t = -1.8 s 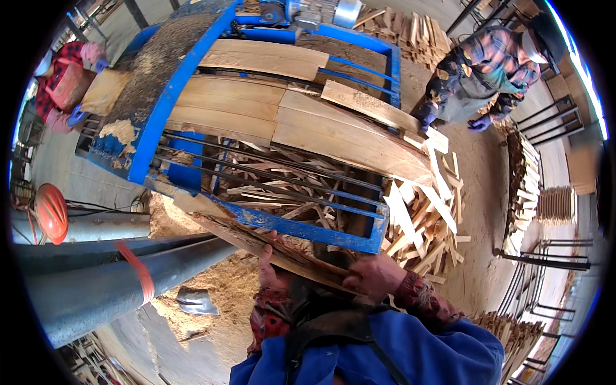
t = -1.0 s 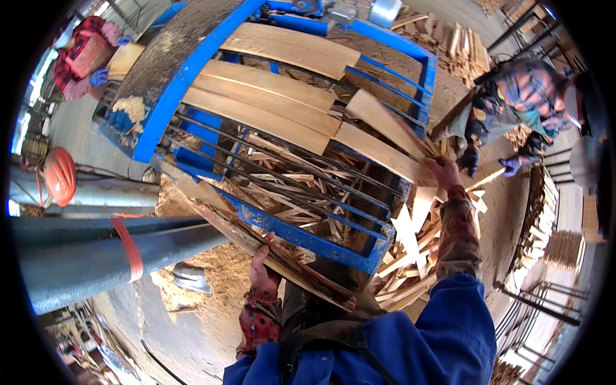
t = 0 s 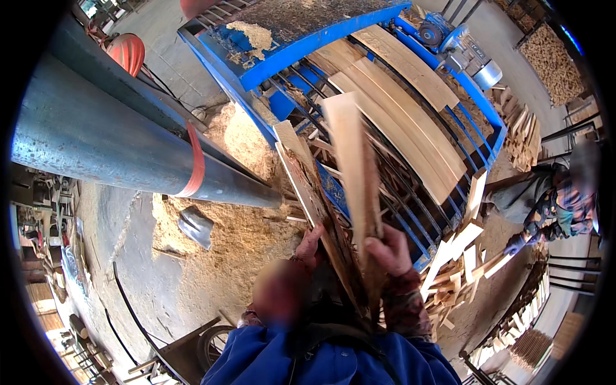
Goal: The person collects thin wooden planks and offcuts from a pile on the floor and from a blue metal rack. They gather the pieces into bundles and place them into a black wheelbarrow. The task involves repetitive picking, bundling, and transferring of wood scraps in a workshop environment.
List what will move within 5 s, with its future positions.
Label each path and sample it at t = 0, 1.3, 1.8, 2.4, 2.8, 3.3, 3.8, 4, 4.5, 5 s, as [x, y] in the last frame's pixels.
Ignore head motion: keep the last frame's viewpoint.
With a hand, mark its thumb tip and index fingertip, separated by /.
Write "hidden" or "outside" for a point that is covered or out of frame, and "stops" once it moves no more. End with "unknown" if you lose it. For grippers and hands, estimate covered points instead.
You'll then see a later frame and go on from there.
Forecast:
pale tapered plank: [356, 178] [318, 193] hidden hidden hidden hidden hidden hidden hidden hidden
narrow pale plank: hidden [409, 86] [409, 86] [395, 78] [412, 75] [383, 136] [316, 196] [315, 195] [308, 194] [309, 194]
left hand: [320, 224]/[334, 217] [322, 232]/[327, 231] [319, 240]/[330, 227] [324, 236]/[335, 224] [326, 234]/[338, 224] [336, 228]/[338, 219] [321, 228]/[332, 217] [324, 229]/[332, 221] [320, 230]/[328, 222] [321, 232]/[325, 221]
right hand: [369, 240]/[366, 230] [333, 283]/[358, 246] [429, 172]/[428, 168] [421, 112]/[428, 116] [452, 120]/[462, 122] [433, 225]/[435, 225] [363, 285]/[373, 262] [360, 286]/[367, 267] [412, 156]/[415, 139] [417, 161]/[411, 133]

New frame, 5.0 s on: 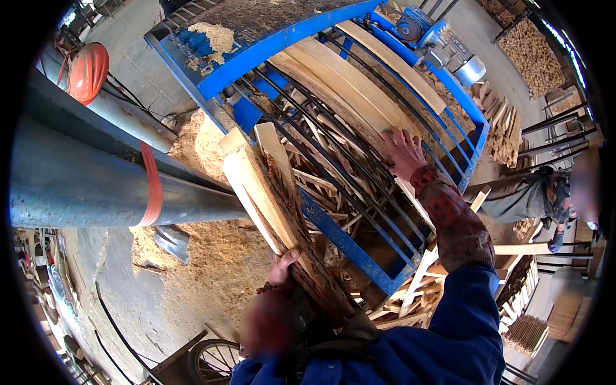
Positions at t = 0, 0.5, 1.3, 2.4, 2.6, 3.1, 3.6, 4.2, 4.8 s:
bundle of bark-edged planks: [287, 221] [286, 218] [287, 220] [255, 309] [241, 314] [207, 351] outside outside hidden
bark-edged wooden slat: [342, 101] [347, 101] [317, 197] [240, 313] [224, 320] [187, 367] hidden hidden hidden
left hand: [294, 251]/[299, 237] [297, 251]/[301, 237] [308, 255]/[305, 238] [259, 306]/[271, 300] [239, 314]/[249, 305] [201, 371]/[204, 362] outside [240, 347]/[248, 344] [239, 321]/[244, 320]
right hand: [395, 165]/[388, 135] [400, 154]/[401, 133] [370, 291]/[374, 270] [296, 339]/[294, 326] [274, 340]/[271, 331] [228, 377]/[218, 364] outside [275, 322]/[277, 318] [289, 298]/[291, 292]

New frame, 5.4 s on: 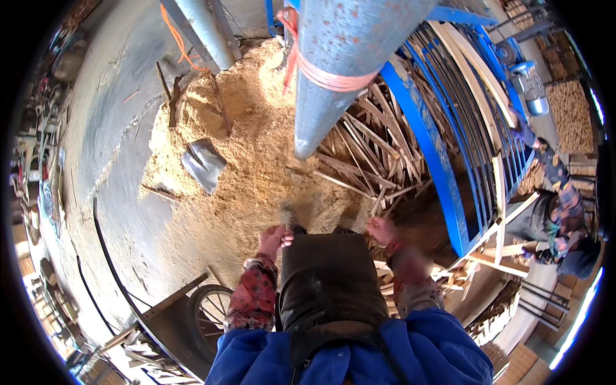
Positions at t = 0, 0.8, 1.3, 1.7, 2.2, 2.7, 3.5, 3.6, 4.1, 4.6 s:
large bundle of thin offcuts: hidden [343, 174] [343, 174] [343, 174] [336, 174] [334, 170] [345, 169] [348, 162] [355, 161] [355, 161]
left hand: [282, 226]/[286, 229] [315, 204]/[315, 207] [324, 191]/[324, 195] [332, 181]/[330, 185] [330, 179]/[331, 179] [332, 180]/[333, 180] [337, 173]/[336, 172] [340, 164]/[339, 164] [340, 166]/[340, 165] [338, 169]/[338, 168]
right hand: [367, 225]/[368, 222] [366, 190]/[369, 190] [358, 171]/[362, 167] [354, 174]/[360, 165] [343, 174]/[348, 172] [337, 149]/[341, 144] [367, 160]/[375, 151] [364, 158]/[374, 151] [403, 145]/[417, 135] [407, 138]/[422, 127]

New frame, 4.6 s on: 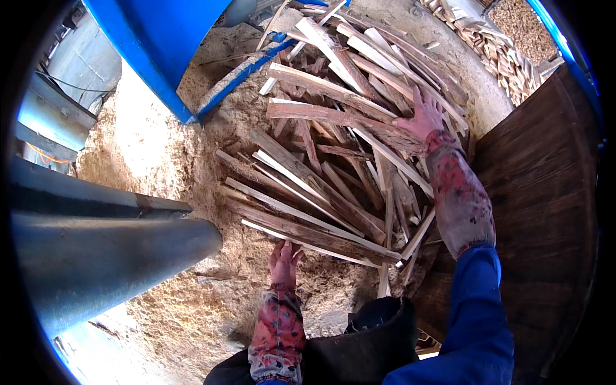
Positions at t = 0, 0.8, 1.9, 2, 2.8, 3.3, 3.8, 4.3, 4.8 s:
large bundle of thin offcuts: [310, 226] [310, 226] [310, 226] [308, 227] [291, 229] [291, 224] [292, 221] [294, 220] [300, 221]
handful of wooden strips: [342, 96] [343, 98] [284, 182] [268, 208] [277, 237] [280, 236] [278, 235] hidden hidden
flat pale wooden strip: hidden hidden hidden [302, 157] [302, 157] [289, 165] [310, 197] stops
left hand: [285, 243]/[288, 238] [288, 235]/[291, 231] [259, 248]/[277, 240] [253, 256]/[278, 245] [287, 246]/[288, 245] stops
right hand: [395, 122]/[415, 87] [404, 145]/[419, 116] [372, 250]/[384, 209] [354, 269]/[362, 233] [364, 212]/[370, 192] [332, 206]/[336, 192] [378, 158]/[382, 150] [360, 263]/[366, 240] [387, 199]/[388, 186]

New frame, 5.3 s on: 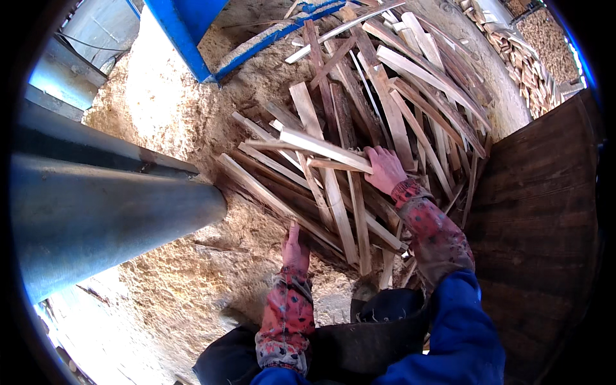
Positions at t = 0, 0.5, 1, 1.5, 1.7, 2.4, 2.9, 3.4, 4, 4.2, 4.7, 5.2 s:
large bundle of thin offcuts: [313, 197] [314, 192] [314, 190] [317, 189] [319, 187] [319, 188] [329, 181] [328, 179] [320, 191] [325, 187] stops
long thin wooden strip: hidden [369, 93] [370, 113] [373, 151] [373, 151] [373, 151] [370, 152] [366, 157] hidden hidden hidden hidden
brown wooden stick: [424, 142] [424, 142] [424, 142] [401, 135] [400, 134] [386, 140] [380, 141] [376, 153] hidden hidden hidden hidden
left hand: [292, 223]/[299, 218] [291, 226]/[299, 219] [290, 224]/[299, 217] [291, 224]/[298, 218] [292, 224]/[299, 217] [290, 227]/[297, 220] [299, 219]/[304, 211] [313, 217]/[312, 211] [303, 225]/[308, 218] [306, 220]/[311, 213] [292, 222]/[307, 212] [290, 214]/[305, 205]
right hand: [367, 171]/[367, 150] [360, 161]/[379, 136] [385, 194]/[397, 171] [416, 167]/[424, 152] [417, 165]/[423, 153] [390, 124]/[404, 119] [383, 133]/[384, 137] [391, 136]/[383, 145] [369, 165]/[361, 176] [370, 164]/[358, 174] [364, 182]/[362, 173] [367, 176]/[365, 169]

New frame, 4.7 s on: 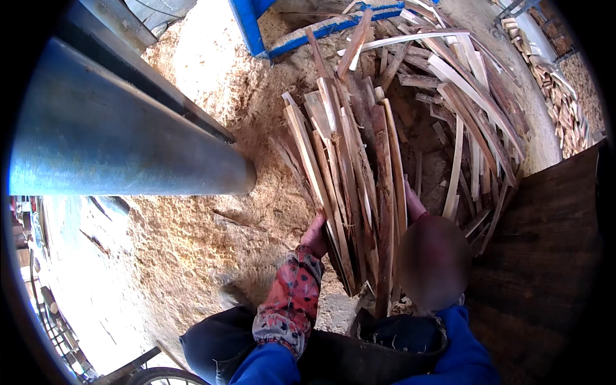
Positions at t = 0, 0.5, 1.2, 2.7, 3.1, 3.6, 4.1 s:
large bundle of thin offcuts: [354, 188] [355, 187] [357, 189] [275, 350] outside outside outside
left hand: [316, 212]/[332, 206] [316, 202]/[332, 198] [288, 177]/[316, 174] [122, 321]/[183, 312] outside outside unknown
right hand: [393, 186]/[392, 179] [397, 181]/[395, 175] [419, 166]/[414, 156] [442, 343]/[396, 300] outside/[395, 377] outside outside

